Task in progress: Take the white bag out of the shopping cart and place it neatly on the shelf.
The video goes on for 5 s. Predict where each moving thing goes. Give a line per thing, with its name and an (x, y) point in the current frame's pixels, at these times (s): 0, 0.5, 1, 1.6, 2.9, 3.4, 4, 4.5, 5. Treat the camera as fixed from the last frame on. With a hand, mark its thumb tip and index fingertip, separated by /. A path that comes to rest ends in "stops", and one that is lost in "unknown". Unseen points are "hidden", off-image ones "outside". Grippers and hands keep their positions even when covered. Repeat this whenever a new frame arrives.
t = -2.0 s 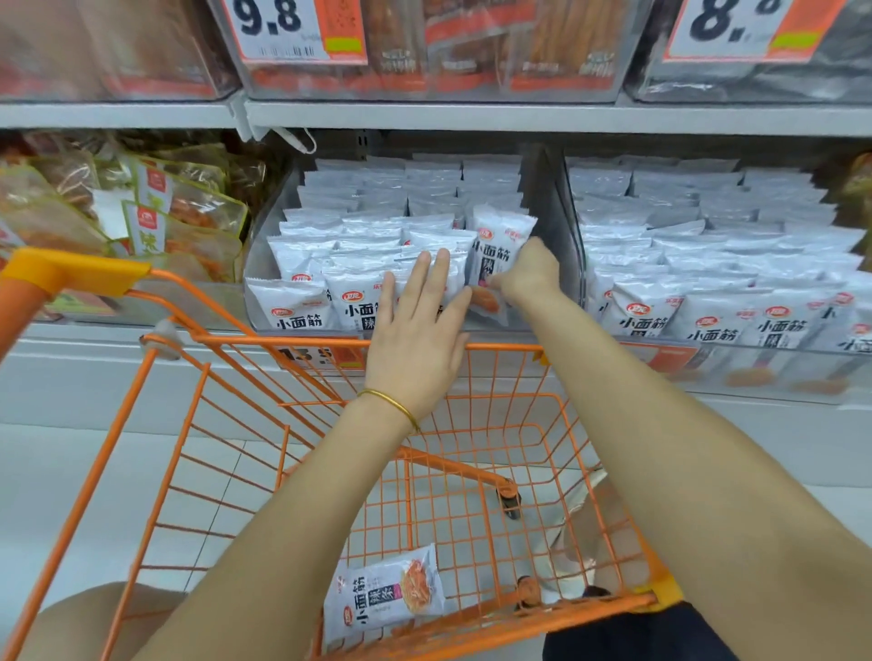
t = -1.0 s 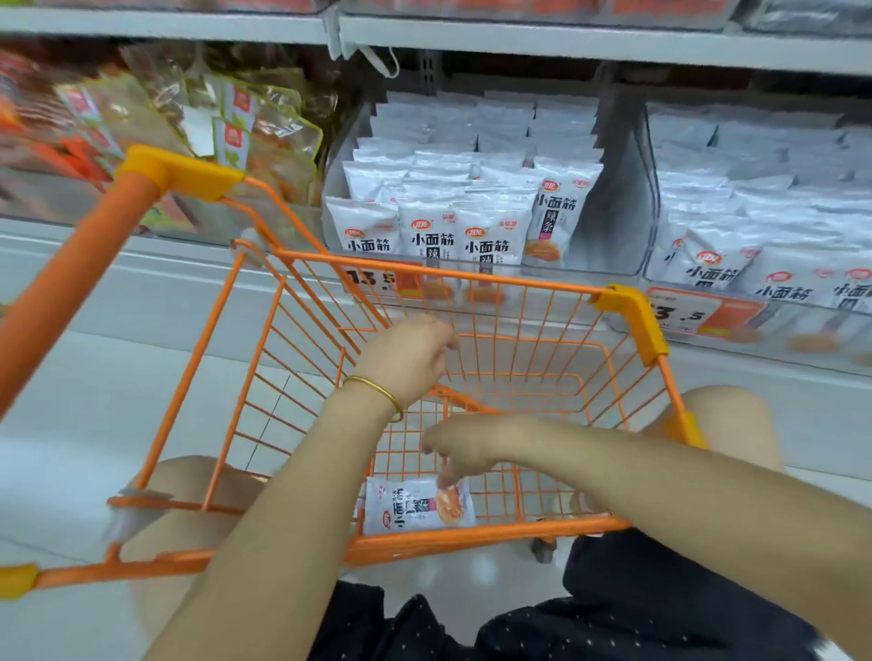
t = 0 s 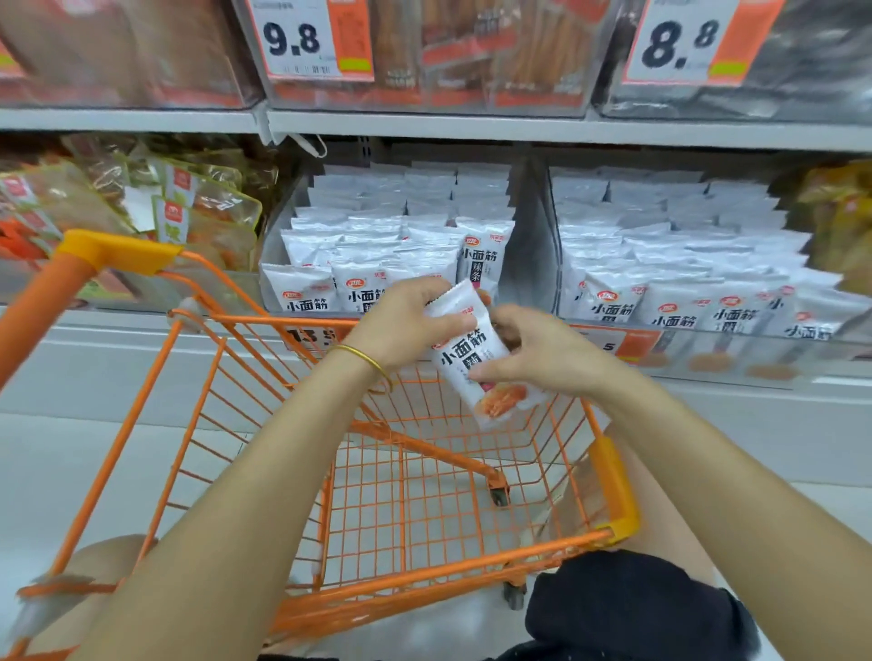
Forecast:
white snack bag: (478, 357) (482, 261) (480, 271) (478, 269) (447, 235) stops
left hand: (474, 320)/(464, 321) (429, 258)/(421, 228) (432, 278)/(434, 238) (449, 249)/(435, 219) (287, 231)/(299, 232) (285, 277)/(305, 257) (289, 260)/(308, 229) (428, 241)/(427, 213) (424, 231)/(422, 198)
right hand: (465, 375)/(461, 339) (479, 271)/(500, 251) (489, 288)/(514, 262) (488, 282)/(512, 258) (357, 269)/(353, 249) (353, 272)/(360, 261) (356, 264)/(350, 245) (482, 233)/(497, 211) (483, 228)/(500, 203)

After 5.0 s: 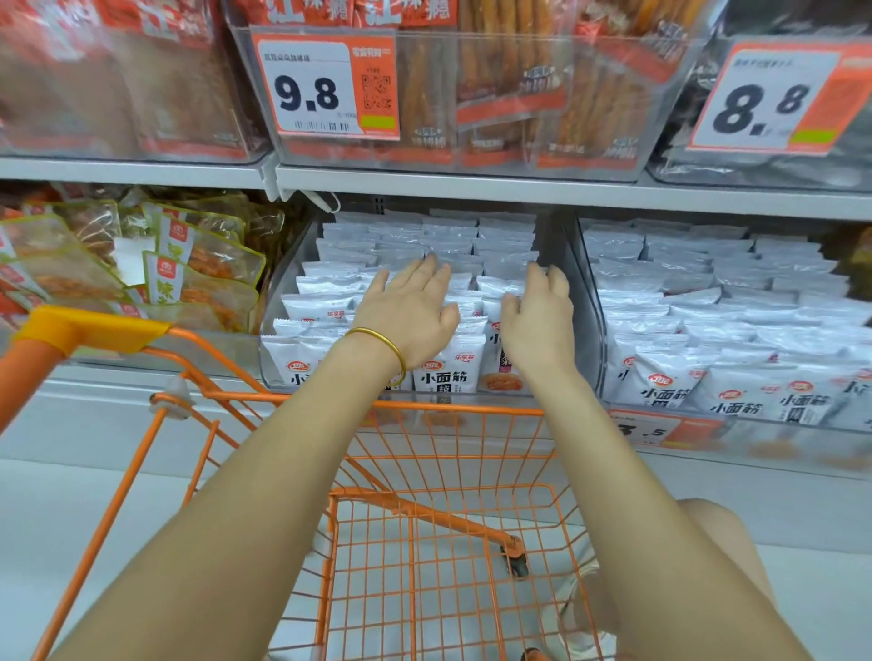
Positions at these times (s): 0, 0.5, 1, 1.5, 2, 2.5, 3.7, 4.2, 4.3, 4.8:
left hand: (448, 296)/(445, 256) (414, 276)/(410, 243) (365, 270)/(364, 237) (357, 269)/(355, 239) (357, 269)/(354, 246) (404, 392)/(400, 389) (395, 339)/(399, 336) (393, 346)/(401, 343) (394, 349)/(400, 347) (401, 337)/(400, 338)
right hand: (513, 291)/(531, 262) (490, 263)/(500, 258) (400, 283)/(413, 259) (388, 283)/(403, 263) (490, 284)/(482, 261) (485, 387)/(489, 383) (491, 336)/(492, 340) (486, 344)/(492, 345) (485, 347)/(490, 348) (503, 333)/(501, 313)

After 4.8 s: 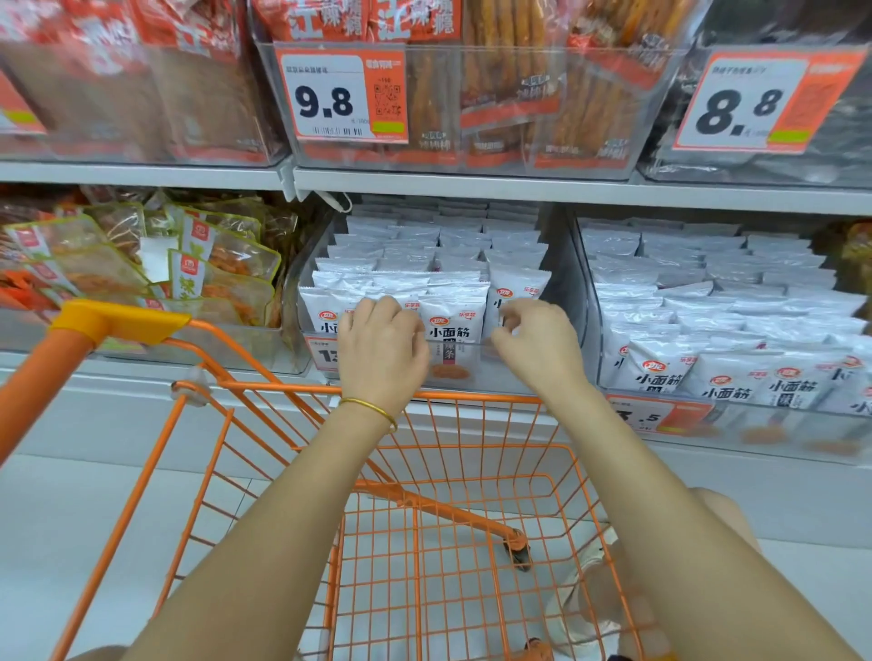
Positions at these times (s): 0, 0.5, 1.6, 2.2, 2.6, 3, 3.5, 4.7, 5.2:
left hand: (409, 329)/(409, 331) (463, 275)/(460, 248) (475, 269)/(462, 243) (702, 324)/(683, 282) (678, 292)/(656, 264) (661, 279)/(649, 247) (681, 280)/(662, 259) (778, 306)/(757, 274) (746, 317)/(730, 279)
right hand: (505, 325)/(503, 307) (505, 297)/(537, 288) (507, 303)/(520, 290) (730, 316)/(711, 301) (700, 287)/(681, 268) (698, 272)/(685, 271) (782, 271)/(782, 255) (787, 301)/(783, 282) (820, 318)/(798, 307)

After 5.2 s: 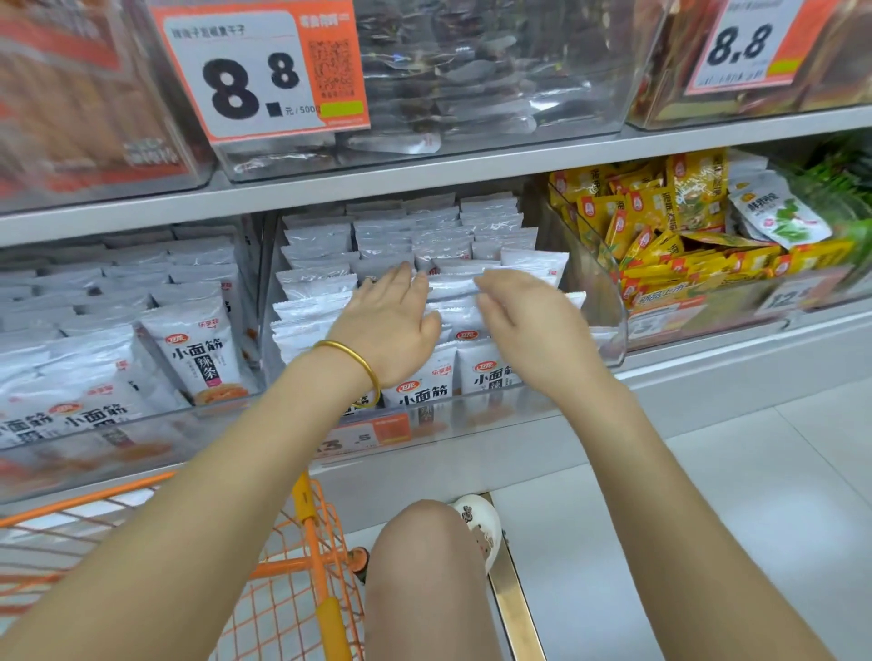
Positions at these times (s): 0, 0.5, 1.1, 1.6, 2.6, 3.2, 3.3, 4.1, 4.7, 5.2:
left hand: (430, 305)/(421, 262) (466, 322)/(464, 281) (502, 274)/(500, 276) (509, 275)/(520, 272) (442, 271)/(447, 275) (458, 263)/(461, 258) (468, 259)/(463, 256) (515, 338)/(489, 326) (457, 353)/(437, 319) (346, 377)/(336, 339)
right hand: (487, 291)/(481, 280) (526, 289)/(529, 308) (542, 244)/(534, 235) (522, 239)/(514, 236) (534, 249)/(513, 240) (546, 271)/(527, 268) (557, 265)/(533, 255) (576, 308)/(554, 298) (559, 311)/(536, 282) (374, 356)/(374, 334)

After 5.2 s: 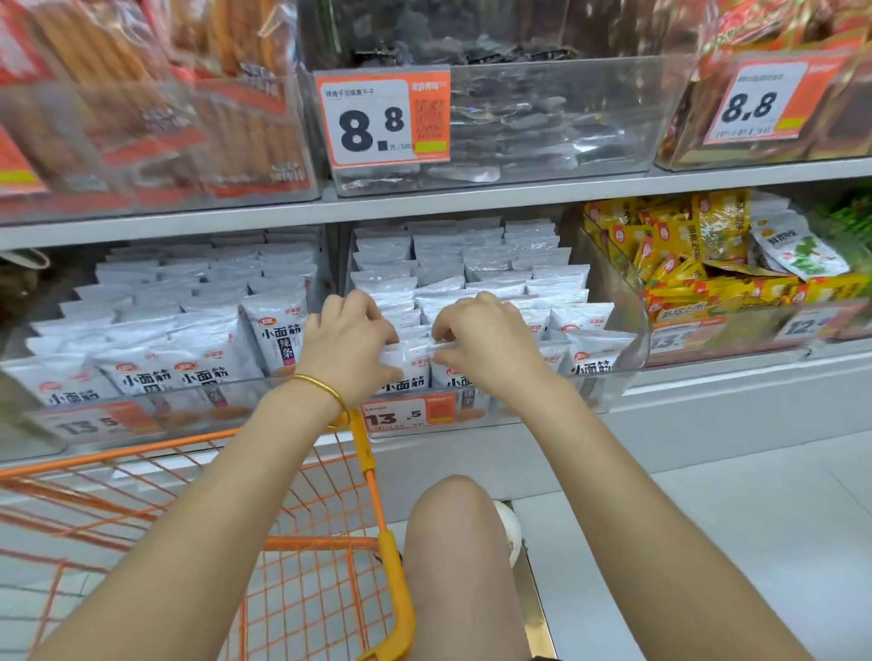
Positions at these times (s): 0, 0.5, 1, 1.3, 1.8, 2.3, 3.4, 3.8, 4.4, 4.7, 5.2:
clear bin of white snack bags: (484, 318) (484, 318) (484, 318) (484, 318) (484, 318) (482, 322) (467, 295) (467, 296) (468, 293) (469, 296) (469, 308)
left hand: (407, 361)/(399, 330) (390, 362)/(374, 337) (403, 294)/(399, 268) (413, 300)/(400, 280) (402, 299)/(395, 277) (416, 425)/(419, 413) (403, 390)/(412, 383) (401, 396)/(409, 387) (412, 390)/(416, 366) (426, 396)/(434, 364) (321, 443)/(326, 411)
right hand: (432, 343)/(432, 327) (436, 338)/(436, 334) (439, 270)/(427, 269) (440, 267)/(434, 265) (460, 261)/(452, 262) (491, 379)/(493, 369) (477, 349)/(474, 348) (482, 351)/(477, 344) (520, 343)/(520, 301) (518, 348)/(519, 308) (398, 381)/(384, 347)

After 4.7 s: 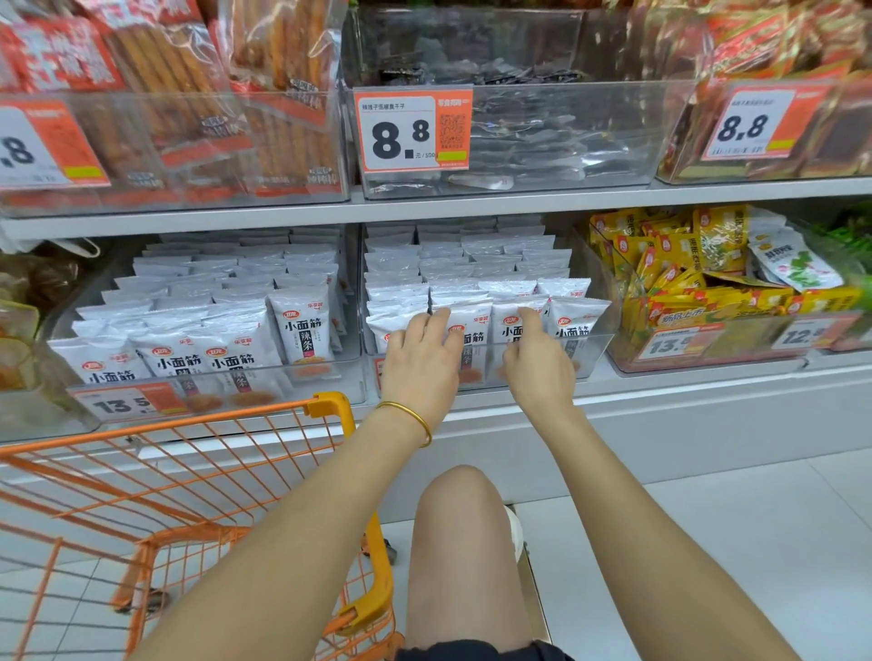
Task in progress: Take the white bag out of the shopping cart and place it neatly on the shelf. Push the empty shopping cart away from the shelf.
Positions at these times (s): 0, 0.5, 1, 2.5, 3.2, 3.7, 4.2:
orange shopping cart: (204, 532) (204, 532) (156, 555) outside outside outside outside
left hand: (437, 387)/(446, 357) (341, 423)/(346, 395) (225, 554)/(226, 539) outside outside outside outside
right hand: (525, 345)/(527, 308) (414, 368)/(401, 337) (272, 463)/(257, 425) outside outside outside outside

